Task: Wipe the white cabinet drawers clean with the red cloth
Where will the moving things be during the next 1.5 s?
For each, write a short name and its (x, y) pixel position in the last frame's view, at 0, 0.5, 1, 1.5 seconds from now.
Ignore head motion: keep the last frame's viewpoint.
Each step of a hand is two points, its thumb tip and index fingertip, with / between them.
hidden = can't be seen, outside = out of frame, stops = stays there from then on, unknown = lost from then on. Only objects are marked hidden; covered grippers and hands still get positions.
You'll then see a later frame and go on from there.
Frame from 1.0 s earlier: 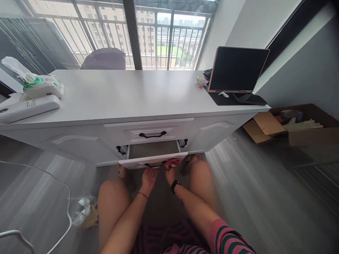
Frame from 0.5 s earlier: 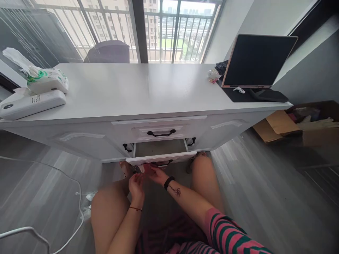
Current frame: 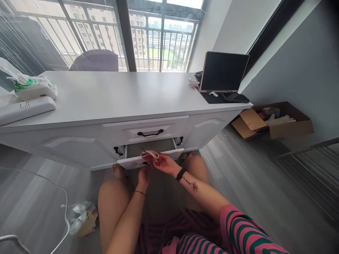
red cloth: (150, 157) (166, 152) (180, 149) (177, 156)
white drawer with black handle: (151, 157) (149, 156) (151, 147) (154, 144)

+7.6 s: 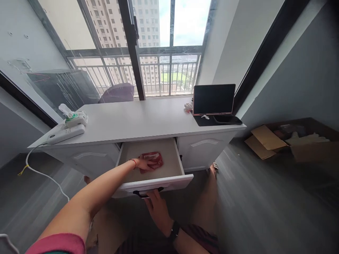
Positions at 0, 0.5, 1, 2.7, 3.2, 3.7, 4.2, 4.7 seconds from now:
red cloth: (151, 161) (148, 146) (135, 155) hidden (156, 181) (175, 185) (128, 198) (131, 188)
left hand: (153, 172)/(157, 163) (152, 149)/(154, 149) (135, 160)/(137, 160) unknown
right hand: (146, 199)/(144, 196) (146, 200)/(144, 196) (147, 199)/(145, 195) (190, 180)/(188, 179) (193, 178)/(188, 176) (194, 177)/(190, 181) (194, 180)/(192, 183) (194, 176)/(192, 178)

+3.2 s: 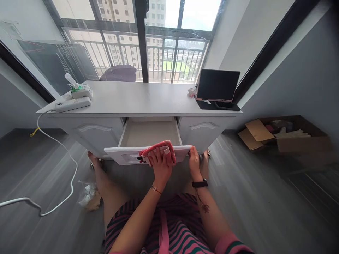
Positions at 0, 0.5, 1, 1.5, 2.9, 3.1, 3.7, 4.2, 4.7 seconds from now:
red cloth: (158, 152) (174, 158) (131, 166) (136, 155) hidden hidden hidden (134, 186) (138, 192)
white drawer with black handle: (149, 155) (149, 155) (149, 155) (150, 155) (150, 154) (150, 154) (149, 140) (150, 127) (151, 127)
left hand: (168, 160)/(165, 149) (172, 168)/(181, 161) (129, 172)/(138, 164) (149, 158)/(140, 150) unknown
right hand: (193, 147)/(188, 147) (193, 146)/(189, 151) (194, 146)/(191, 151) (193, 146)/(191, 149) (193, 145)/(190, 150) (180, 158)/(178, 157) (149, 145)/(149, 147) (150, 128)/(150, 130) (160, 183)/(157, 179)

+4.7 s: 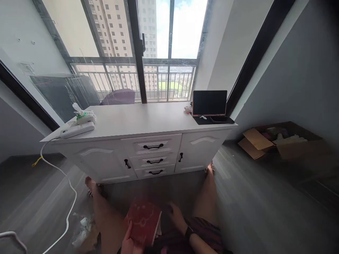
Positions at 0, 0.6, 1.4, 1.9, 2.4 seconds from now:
red cloth: (144, 222) (144, 227) (150, 227) (148, 222) (135, 207)
left hand: (112, 192)/(117, 179) (134, 230)/(137, 219) (137, 226)/(146, 219) (134, 225)/(143, 218) (125, 210)/(129, 199)
right hand: (167, 207)/(163, 203) (190, 221)/(189, 219) (178, 203)/(177, 199) unknown

